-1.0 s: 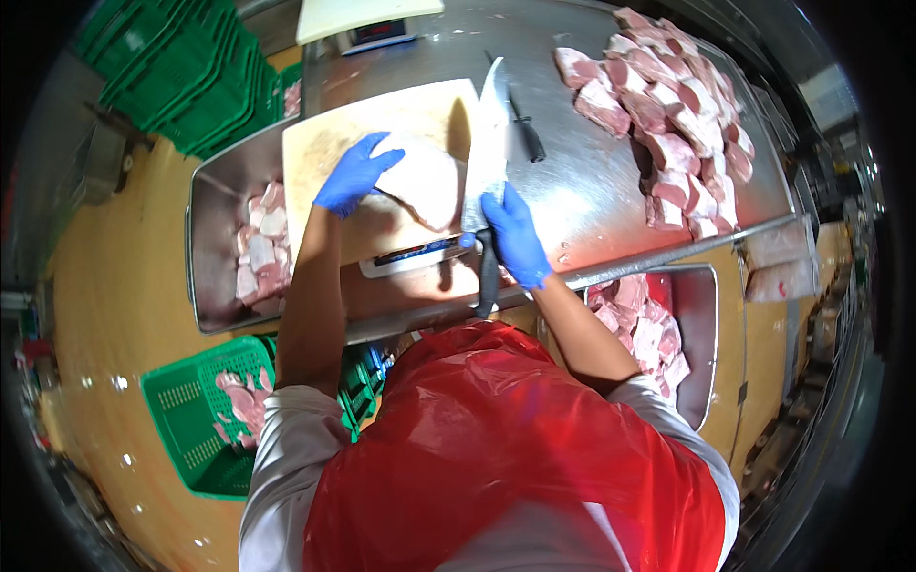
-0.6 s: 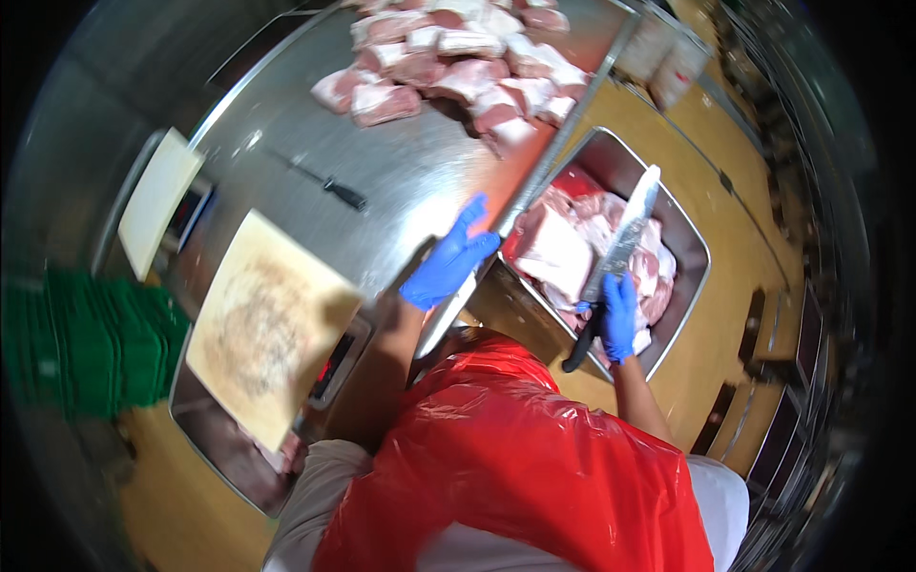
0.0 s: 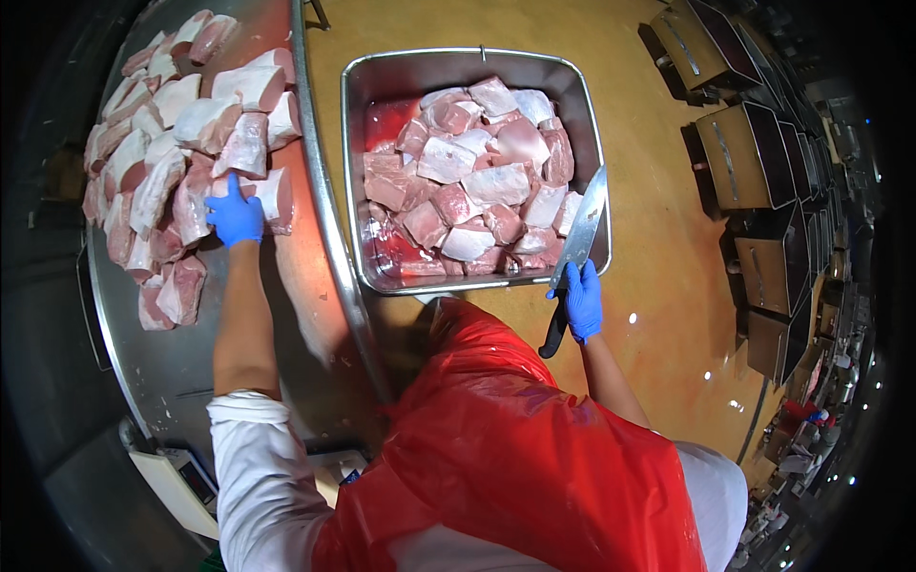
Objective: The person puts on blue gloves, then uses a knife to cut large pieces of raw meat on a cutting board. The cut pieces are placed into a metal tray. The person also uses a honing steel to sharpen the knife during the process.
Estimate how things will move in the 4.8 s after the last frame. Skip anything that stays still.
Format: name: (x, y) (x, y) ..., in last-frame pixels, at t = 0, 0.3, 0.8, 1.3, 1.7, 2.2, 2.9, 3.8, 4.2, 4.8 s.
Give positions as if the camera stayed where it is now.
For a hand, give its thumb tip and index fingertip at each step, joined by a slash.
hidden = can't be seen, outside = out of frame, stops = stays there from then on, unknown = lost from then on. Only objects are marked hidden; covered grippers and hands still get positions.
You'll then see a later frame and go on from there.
large black-handled butcher knife: (580, 240) (578, 211) (509, 190) (255, 371) (289, 524) (333, 543) (296, 481) (258, 475) (252, 530) (319, 551)
long fat-capped pork loin piece: (196, 200) (194, 200) (269, 333) (316, 536) (318, 526) (318, 526) (318, 526) (318, 526) (305, 522) (295, 503)
thin pink pork slice: hidden hidden hidden hidden hidden hidden (359, 525) outside hidden hidden
left hand: (252, 198)/(229, 174) (240, 206)/(216, 185) (269, 370)/(255, 359) (351, 529)/(327, 539) (389, 554)/(383, 556) (362, 538)/(362, 543) (374, 529)/(377, 530) outside (314, 510)/(284, 531) (387, 546)/(377, 547)
right hand: (571, 263)/(566, 267) (568, 246)/(573, 237) (515, 220)/(512, 219) (296, 380)/(295, 367) (319, 513)/(315, 506) (338, 523)/(328, 524) (270, 463)/(269, 468) (273, 465)/(270, 456) (287, 518)/(287, 508) (334, 531)/(325, 529)

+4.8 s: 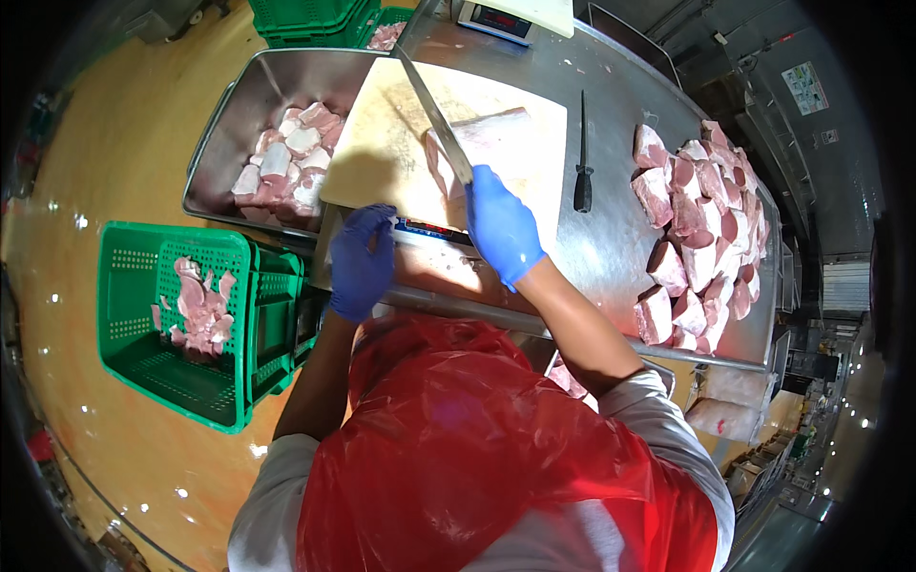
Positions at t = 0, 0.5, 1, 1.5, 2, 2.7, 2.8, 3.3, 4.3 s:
large black-handled butcher knife: (447, 137) (555, 239) (452, 176) (522, 244) (481, 225) (625, 208) (634, 202) (559, 241) (459, 250)
long fat-capped pork loin piece: (479, 149) (479, 149) (479, 149) (479, 149) (479, 149) (479, 149) (482, 142) (422, 159) (416, 163)
narrow pink pork strip: hidden hidden (441, 183) (437, 205) (438, 192) hidden hidden hidden hidden
left hand: (388, 230)/(392, 214) (402, 201)/(397, 192) (437, 187)/(428, 190) (364, 220)/(361, 210) (426, 207)/(420, 205) (474, 170)/(484, 120) (511, 176)/(533, 131) (391, 209)/(409, 190) (369, 223)/(362, 220)
right hand: (472, 196)/(480, 186) (601, 283)/(605, 275) (480, 219)/(482, 208) (558, 310)/(561, 300) (517, 271)/(518, 259) (606, 255)/(602, 260) (610, 250)/(608, 255) (557, 295)/(563, 296) (526, 299)/(520, 285)

